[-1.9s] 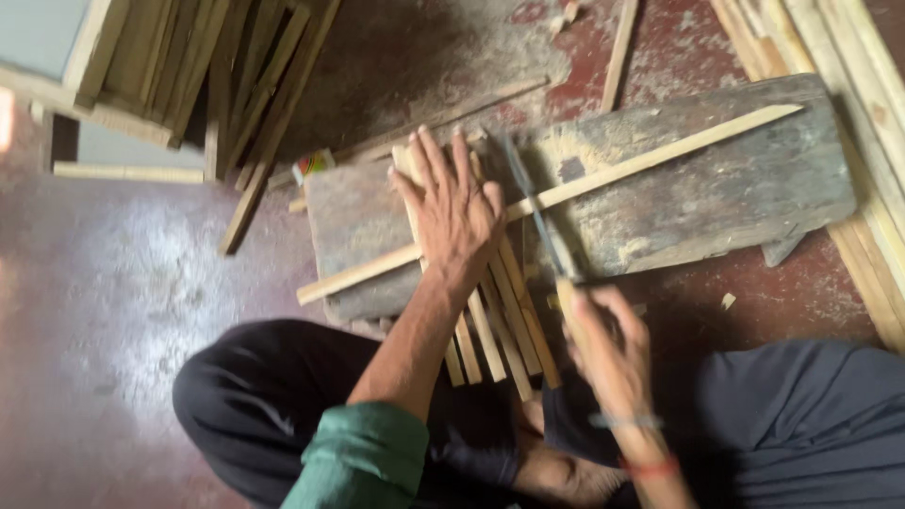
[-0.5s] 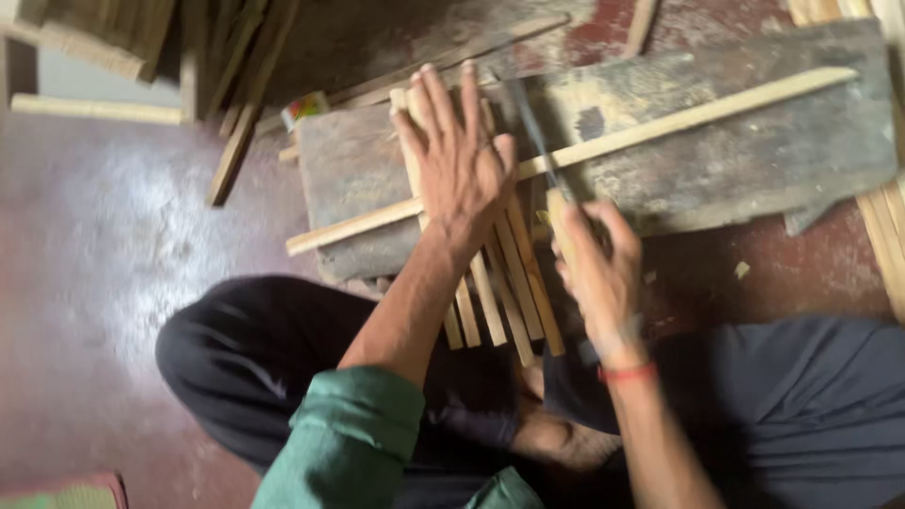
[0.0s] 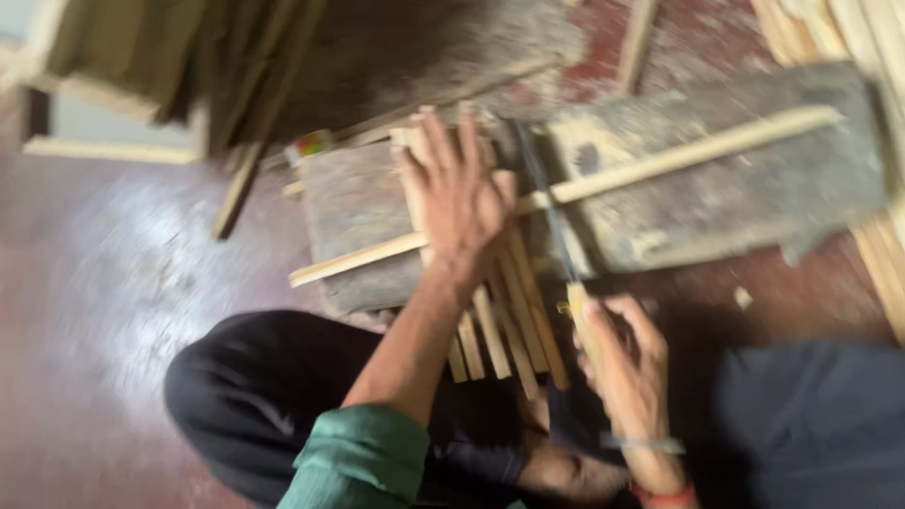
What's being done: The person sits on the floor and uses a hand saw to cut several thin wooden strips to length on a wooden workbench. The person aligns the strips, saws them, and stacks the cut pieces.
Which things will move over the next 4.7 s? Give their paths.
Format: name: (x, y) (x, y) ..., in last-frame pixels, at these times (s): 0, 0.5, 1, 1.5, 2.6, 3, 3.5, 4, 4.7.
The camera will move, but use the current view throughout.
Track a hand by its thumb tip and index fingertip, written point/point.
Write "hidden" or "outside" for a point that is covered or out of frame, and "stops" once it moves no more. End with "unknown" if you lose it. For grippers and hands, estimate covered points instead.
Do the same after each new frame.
hand saw with wrapped handle: (571, 271) (565, 224) (579, 267) (552, 188) (780, 245) (630, 178) (570, 164) (546, 185) (586, 169)
square-ended wooden strip: (410, 242) (410, 242) (410, 242) (410, 242) (410, 242) (451, 256) (522, 260) (528, 268) (535, 243)
wooden strip with pointed end: (687, 153) (687, 153) (687, 153) (687, 153) (687, 153) (753, 188) (697, 204) (595, 192) (563, 182)
left hand: (501, 156)/(464, 91) (514, 182)/(479, 113) (518, 171)/(483, 92) (516, 173)/(484, 95) (535, 187)/(496, 127) (445, 272)/(440, 240) (500, 270)/(526, 236) (444, 240)/(448, 217) (429, 233)/(414, 202)
right hand: (577, 265)/(570, 273) (586, 269)/(577, 274) (585, 271)/(578, 282) (579, 251)/(569, 257) (701, 261)/(750, 242) (632, 212)/(675, 174) (623, 198)/(658, 151) (584, 216)/(607, 156) (632, 218)/(660, 175)

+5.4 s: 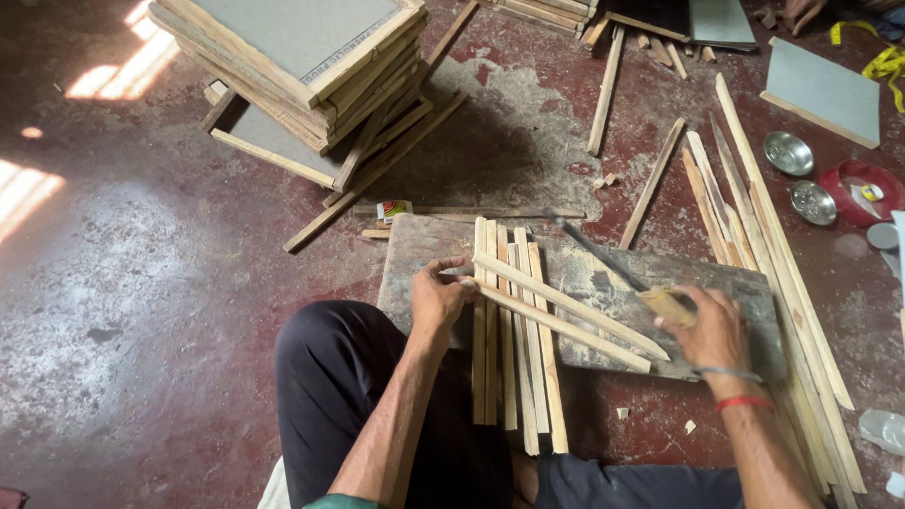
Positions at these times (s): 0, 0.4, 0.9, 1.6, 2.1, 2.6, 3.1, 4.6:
square-ended wooden strip: (560, 325) (533, 305) (539, 314) (538, 322) (540, 321) (540, 323) (539, 323) (501, 298)
wooden strip with pointed end: (571, 305) (558, 309) (551, 312) (549, 319) (552, 319) (550, 321) (550, 320) (512, 289)
left hand: (473, 283)/(462, 261) (477, 275)/(467, 258) (500, 268)/(490, 240) (510, 262)/(503, 236) (515, 262)/(510, 233) (517, 263)/(512, 233) (518, 263)/(515, 235) (425, 263)/(406, 243)
right hand: (653, 317)/(674, 286) (557, 334)/(565, 297) (554, 350)/(567, 315) (546, 364)/(566, 327) (546, 368)/(569, 330) (545, 370)/(566, 332) (545, 374)/(566, 335) (592, 338)/(595, 310)

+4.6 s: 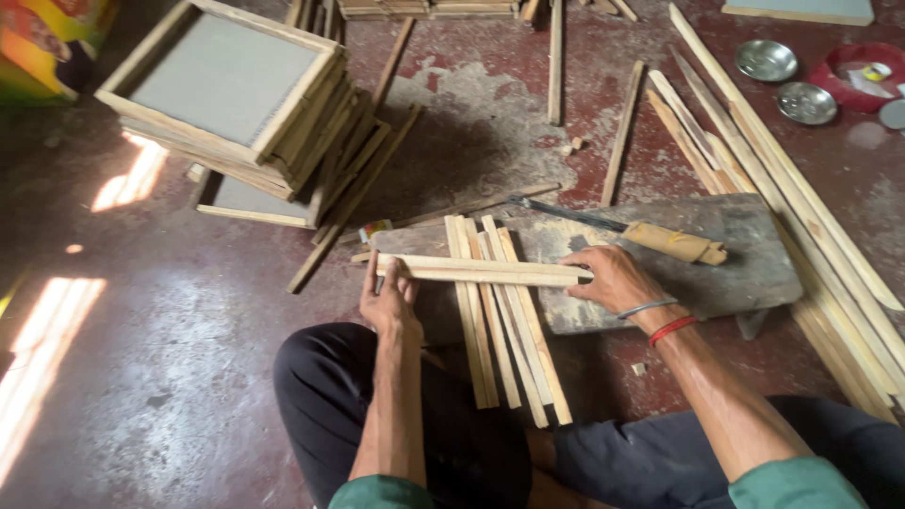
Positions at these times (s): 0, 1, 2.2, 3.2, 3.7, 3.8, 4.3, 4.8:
hand saw with wrapped handle: (624, 229) (624, 229) (624, 229) (563, 273) (556, 268) (555, 267) (551, 269) (613, 419)
square-ended wooden strip: (478, 277) (481, 284) (432, 282) (448, 277) (442, 279) (440, 279) (438, 275) (446, 283)
wooden strip with pointed end: (486, 266) (489, 273) (443, 271) (457, 265) (451, 267) (449, 268) (446, 264) (454, 272)
left hand: (395, 264)/(376, 251) (445, 286)/(452, 255) (521, 298)/(514, 268) (515, 274)/(521, 250) (517, 278)/(515, 248) (512, 277)/(514, 247) (524, 278)/(517, 249) (521, 279)/(516, 259)
right hand: (568, 291)/(565, 264) (562, 291)/(558, 265) (554, 258)/(554, 222) (558, 297)/(564, 287) (554, 287)/(565, 276) (551, 287)/(562, 276) (547, 288)/(555, 283) (613, 449)/(624, 425)

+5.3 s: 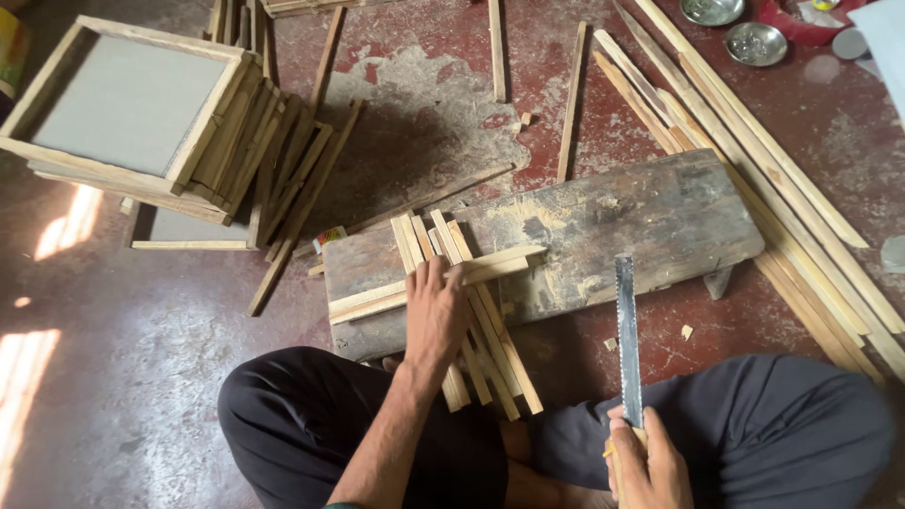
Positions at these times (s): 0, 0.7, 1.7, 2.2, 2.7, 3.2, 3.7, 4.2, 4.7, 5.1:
hand saw with wrapped handle: (632, 403) (631, 385) (623, 361) (551, 308) (543, 307) (549, 298) (551, 292) (552, 286) (546, 288) (552, 280)
square-ended wooden strip: (427, 291) (453, 298) (400, 236) stops
wooden strip with pointed end: (437, 277) (452, 268) (444, 291) (439, 297) (428, 291) (434, 284) (439, 279) stops
left hand: (444, 292)/(460, 263) (443, 301)/(471, 274) (485, 281)/(500, 267) (497, 288)/(490, 266) (498, 281)/(494, 264) (513, 276)/(503, 262) (515, 276)/(509, 259) (512, 282)/(509, 254) (512, 282)/(509, 255) (517, 276)/(513, 254)
right hand: (613, 422)/(607, 420) (608, 399)/(600, 393) (597, 407)/(607, 356) (545, 333)/(560, 318) (539, 335)/(547, 327) (540, 326)/(548, 323) (544, 316)/(555, 313) (544, 314)/(557, 312) (542, 311)/(554, 311) (544, 313)/(566, 297)

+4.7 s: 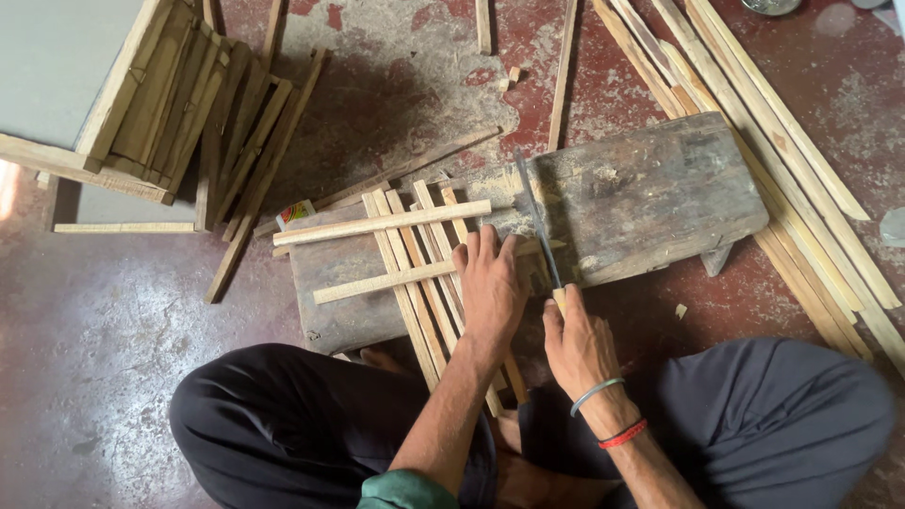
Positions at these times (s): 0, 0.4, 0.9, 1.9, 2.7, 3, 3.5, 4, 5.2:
hand saw with wrapped handle: (554, 279) (563, 271) (557, 268) (560, 281) (559, 291) (559, 281) (564, 262) (565, 307) (567, 313)
left hand: (514, 266)/(510, 236) (519, 260)/(515, 236) (518, 261)/(514, 238) (524, 270)/(514, 241) (523, 265)/(519, 243) (528, 274)/(520, 241) (531, 276)/(523, 245) (523, 259)/(520, 226) (523, 247)/(528, 219)
right hand: (549, 302)/(561, 300) (552, 306)/(575, 287) (550, 302)/(566, 288) (553, 313)/(569, 313) (549, 312)/(566, 310) (552, 314)/(570, 297) (554, 301)/(568, 292) (550, 319)/(560, 293) (549, 302)/(554, 280)

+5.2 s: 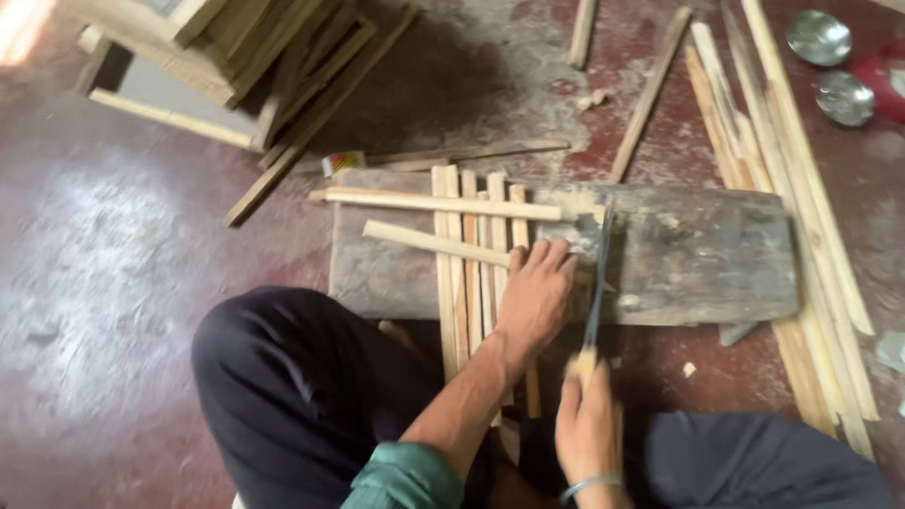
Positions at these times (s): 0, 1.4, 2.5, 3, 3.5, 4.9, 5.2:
hand saw with wrapped handle: (590, 336) (593, 337) (591, 327) (602, 261) (601, 305) (592, 327) (587, 341)
left hand: (559, 259)/(572, 233) (560, 257)/(571, 230) (557, 249)/(567, 228) (571, 278)/(576, 256) (567, 253)/(569, 233) (574, 270)/(578, 241) (565, 272)/(570, 249)
right hand: (576, 321)/(582, 301) (578, 330)/(583, 302) (582, 363)/(590, 358) (582, 318)/(588, 315) (577, 324)/(588, 304) (572, 352)/(596, 326) (568, 363)/(587, 336)

